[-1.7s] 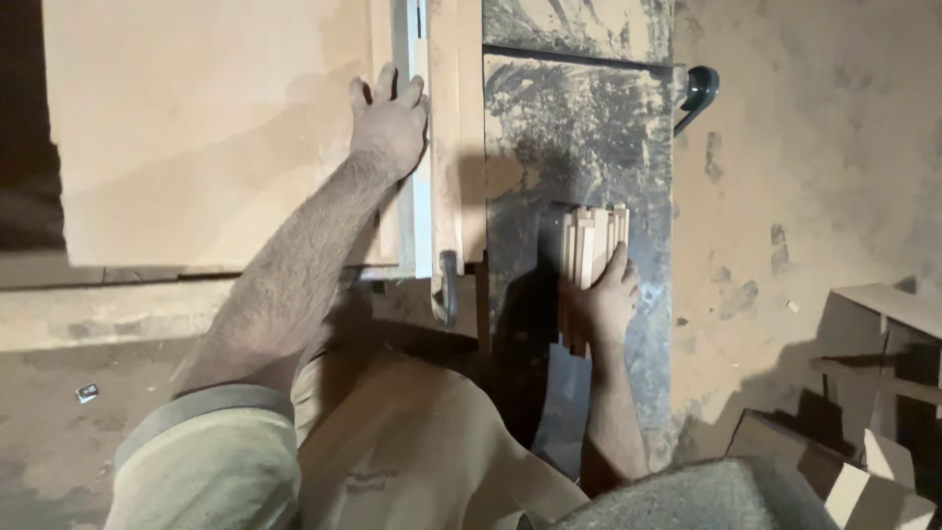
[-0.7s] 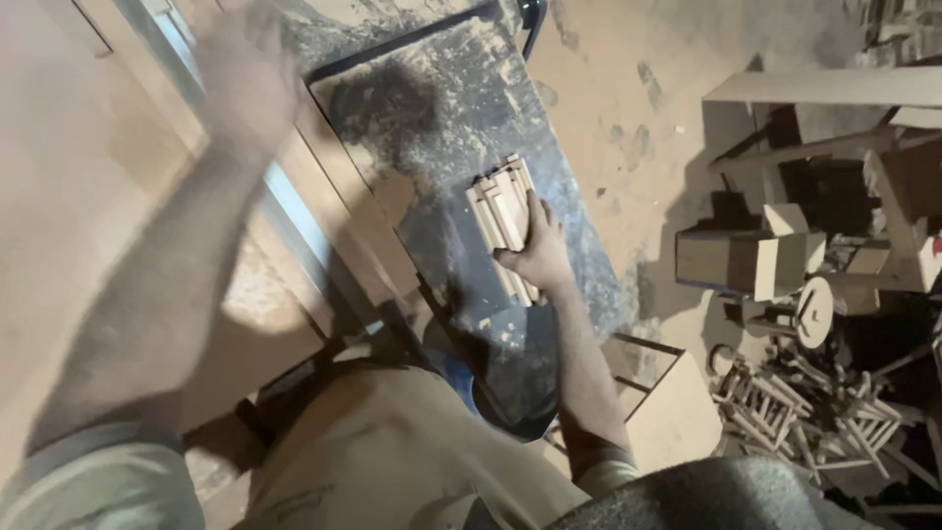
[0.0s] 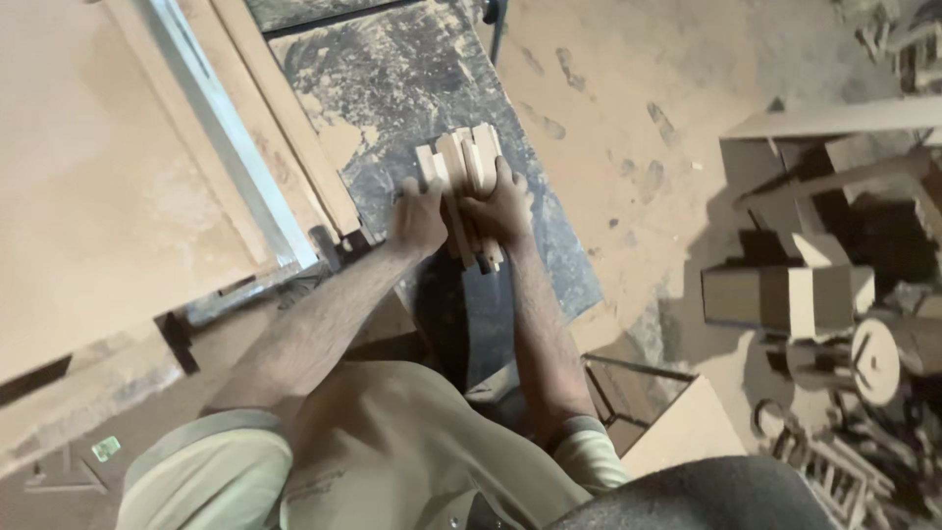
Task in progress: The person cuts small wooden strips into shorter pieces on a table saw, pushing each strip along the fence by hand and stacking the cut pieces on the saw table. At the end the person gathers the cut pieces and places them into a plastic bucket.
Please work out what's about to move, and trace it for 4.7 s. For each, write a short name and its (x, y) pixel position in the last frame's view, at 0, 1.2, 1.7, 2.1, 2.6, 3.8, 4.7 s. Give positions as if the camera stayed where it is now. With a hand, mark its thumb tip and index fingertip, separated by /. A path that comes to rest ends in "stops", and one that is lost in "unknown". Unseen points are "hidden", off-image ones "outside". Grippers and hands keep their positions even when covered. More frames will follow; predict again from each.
bundle of wooden strips: (465, 188) (480, 187) (489, 202) (488, 206) (486, 211) (474, 172) (481, 179)
small wooden strip: (431, 188) (274, 172) (251, 133) (228, 90) outside hidden hidden
small wooden strip: hidden hidden hidden hidden hidden (435, 187) (276, 201)
left hand: (432, 216)/(435, 190) (293, 194)/(280, 180) (263, 165)/(249, 121) (241, 121)/(223, 76) outside (454, 205)/(449, 200) (290, 193)/(274, 167)
right hand: (453, 206)/(495, 156) (454, 215)/(500, 154) (464, 235)/(508, 174) (465, 244)/(509, 184) (463, 241)/(512, 183) (448, 205)/(502, 145) (453, 210)/(504, 151)

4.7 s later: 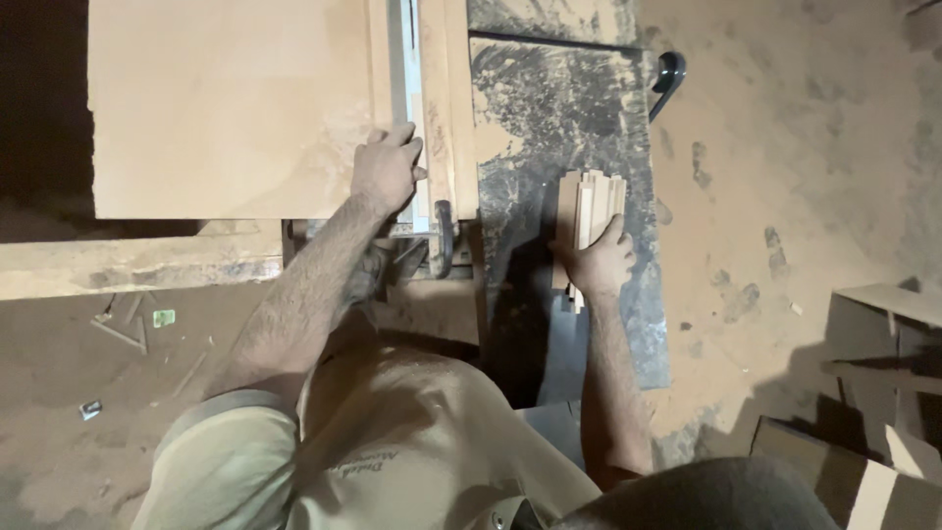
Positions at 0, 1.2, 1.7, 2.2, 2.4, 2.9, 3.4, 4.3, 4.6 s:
bundle of wooden strips: (590, 230) (594, 266) (602, 277) (588, 262) (582, 252) (582, 227) (590, 220) (597, 254) (596, 260)
small wooden strip: (405, 174) (401, 29) hidden hidden hidden hidden hidden hidden hidden
small wooden strip: hidden hidden hidden hidden (554, 249) (535, 206) (418, 151) (419, 95) (415, 58)
left hand: (419, 172)/(417, 145) (412, 46)/(407, 12) unknown
right hand: (551, 247)/(623, 214) (561, 289)/(629, 259) (567, 301)/(637, 271) (569, 278)/(628, 258) (571, 263)/(628, 242) (548, 241)/(617, 221) (556, 238)/(625, 209) (568, 278)/(627, 245) (564, 284)/(626, 253)

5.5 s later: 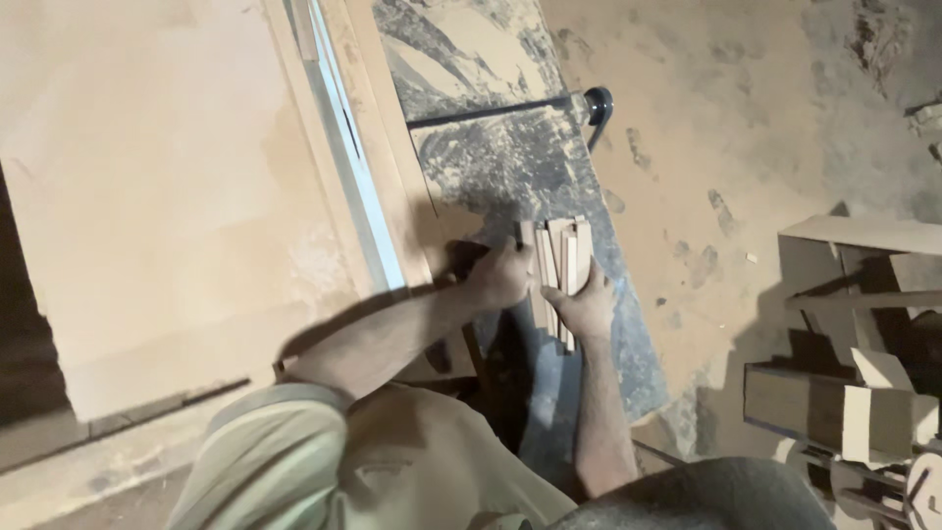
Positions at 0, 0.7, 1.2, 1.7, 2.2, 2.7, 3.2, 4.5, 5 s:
bundle of wooden strips: (562, 274) (554, 257) (558, 253) (563, 262) (572, 281) (572, 282) (565, 271) (540, 275) (546, 290)
small wooden strip: (531, 274) (490, 264) (373, 238) (379, 236) (355, 174) (339, 100) (318, 58) hidden hidden
small wooden strip: hidden hidden hidden hidden hidden hidden (539, 278) (376, 254) (354, 175)
left hand: (531, 275)/(527, 251) (500, 285)/(497, 255) (383, 263)/(381, 245) (376, 251)/(369, 225) (351, 182)/(344, 158) (332, 93)/(326, 77) (489, 240)/(485, 222) (382, 255)/(378, 231) (354, 185)/(353, 155)
right hand: (544, 293)/(594, 256) (531, 278)/(583, 237) (530, 274)/(586, 229) (538, 282)/(589, 240) (548, 306)/(594, 265) (548, 307)/(597, 264) (549, 291)/(603, 250) (521, 305)/(558, 255) (531, 324)/(564, 276)

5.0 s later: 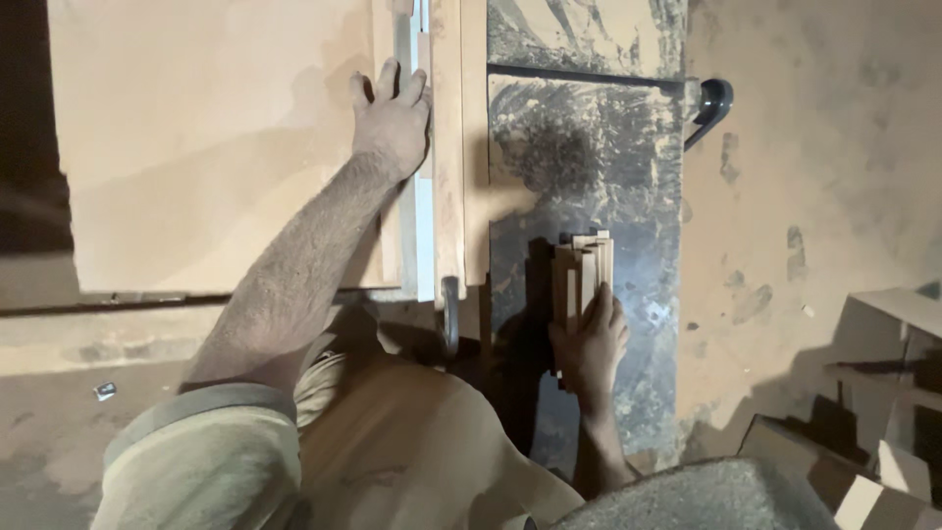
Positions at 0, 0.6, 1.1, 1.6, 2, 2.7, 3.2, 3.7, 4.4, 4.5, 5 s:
bundle of wooden strips: (583, 294) (581, 302) (608, 304) (608, 293) (612, 283) (610, 298) (611, 294) (599, 288) (614, 254) stops
small wooden strip: (417, 110) outside outside hidden hidden hidden hidden hidden hidden hidden hidden
small wooden strip: hidden hidden (557, 317) (491, 206) (420, 215) (411, 134) (408, 23) outside hidden hidden hidden
small wooden strip: hidden hidden hidden hidden hidden hidden hidden (572, 295) (501, 166) (391, 165) (420, 191)
left hand: (413, 122)/(422, 87) outside (551, 244)/(554, 247) (465, 230)/(461, 221) (429, 197)/(425, 186) (422, 143)/(425, 103) (423, 48)/(427, 11) (549, 160)/(558, 152) (480, 200)/(474, 198) (403, 179)/(390, 178) (429, 209)/(428, 178)
right hand: (555, 325)/(608, 286) (557, 336)/(611, 297) (591, 320)/(648, 299) (587, 304)/(641, 284) (589, 298)/(650, 273) (585, 309)/(643, 293) (581, 311)/(642, 291) (591, 308)/(645, 280) (590, 270)/(652, 246) (586, 269)/(645, 244) (583, 274)/(648, 244)

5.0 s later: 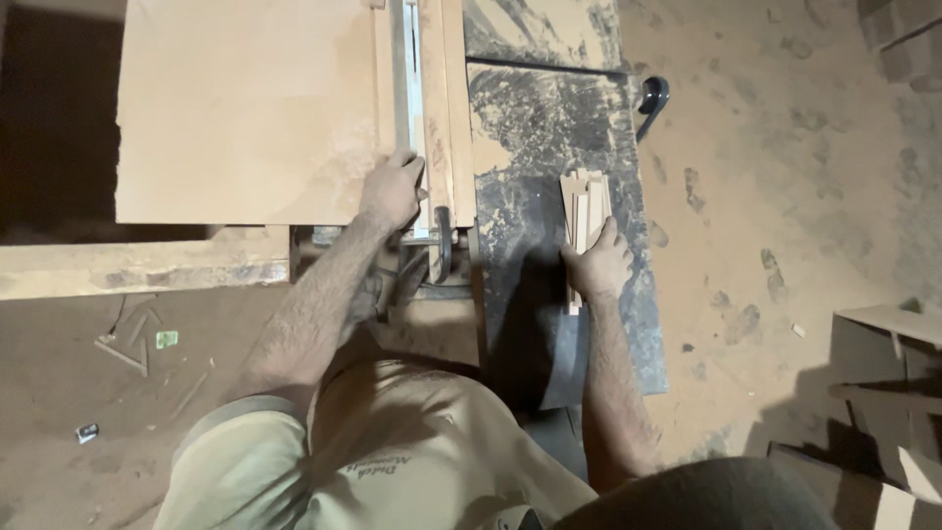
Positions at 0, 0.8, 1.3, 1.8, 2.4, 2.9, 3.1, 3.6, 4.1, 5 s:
bundle of wooden strips: (587, 230) (591, 250) (593, 257) (605, 246) (602, 237) (561, 230) (561, 234) (561, 248) (563, 248) (587, 244)
small wooden strip: (414, 174) (408, 117) (408, 24) (376, 10) hidden hidden hidden hidden hidden hidden
small wooden strip: hidden hidden hidden (574, 283) (542, 225) (413, 191) (413, 190) (407, 125) (405, 47) outside
left hand: (422, 191)/(420, 166) (418, 133)/(415, 99) (414, 46)/(412, 30) (506, 211)/(529, 205) (524, 258)/(529, 235) (422, 195)/(425, 182) (425, 200)/(420, 171) (419, 138)/(416, 109) (410, 61)/(416, 44) (548, 251)/(552, 248)
right hand: (562, 246)/(616, 214) (568, 272)/(617, 244) (569, 277)/(620, 247) (588, 258)/(633, 234) (579, 260)/(634, 230) (547, 260)/(588, 223) (545, 265)/(586, 228) (543, 283)/(587, 247) (545, 282)/(592, 246) (570, 266)/(619, 246)

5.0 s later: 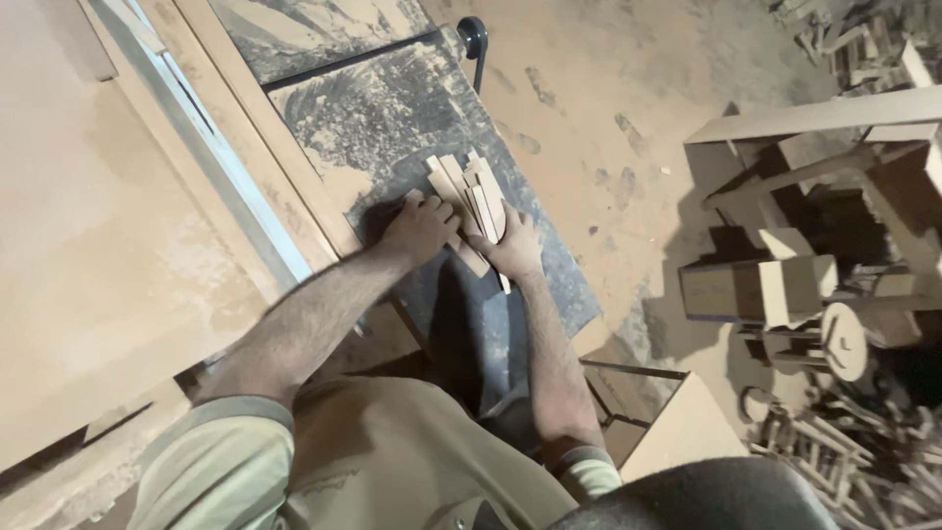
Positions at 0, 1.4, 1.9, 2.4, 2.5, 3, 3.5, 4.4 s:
bundle of wooden strips: (475, 209) (460, 205) (466, 214) (462, 228) (461, 229) (448, 197) (444, 191) (457, 204)
small wooden strip: (453, 241) (258, 197) (203, 114) (170, 58) (80, 60) (80, 60) hidden hidden
small wooden strip: hidden hidden hidden hidden hidden (432, 251) (265, 227) (240, 176)
left hand: (444, 232)/(446, 226) (252, 194)/(237, 166) (192, 107)/(175, 76) (230, 34)/(222, 16) (310, 101)/(304, 81) (438, 267)/(432, 241) (298, 250)/(278, 233) (239, 165)/(230, 147)
right hand: (470, 238)/(504, 197) (457, 245)/(484, 195) (465, 260)/(494, 212) (464, 270)/(501, 218) (469, 261)/(498, 214) (450, 237)/(473, 190) (432, 226)/(464, 175) (452, 244)/(481, 195)

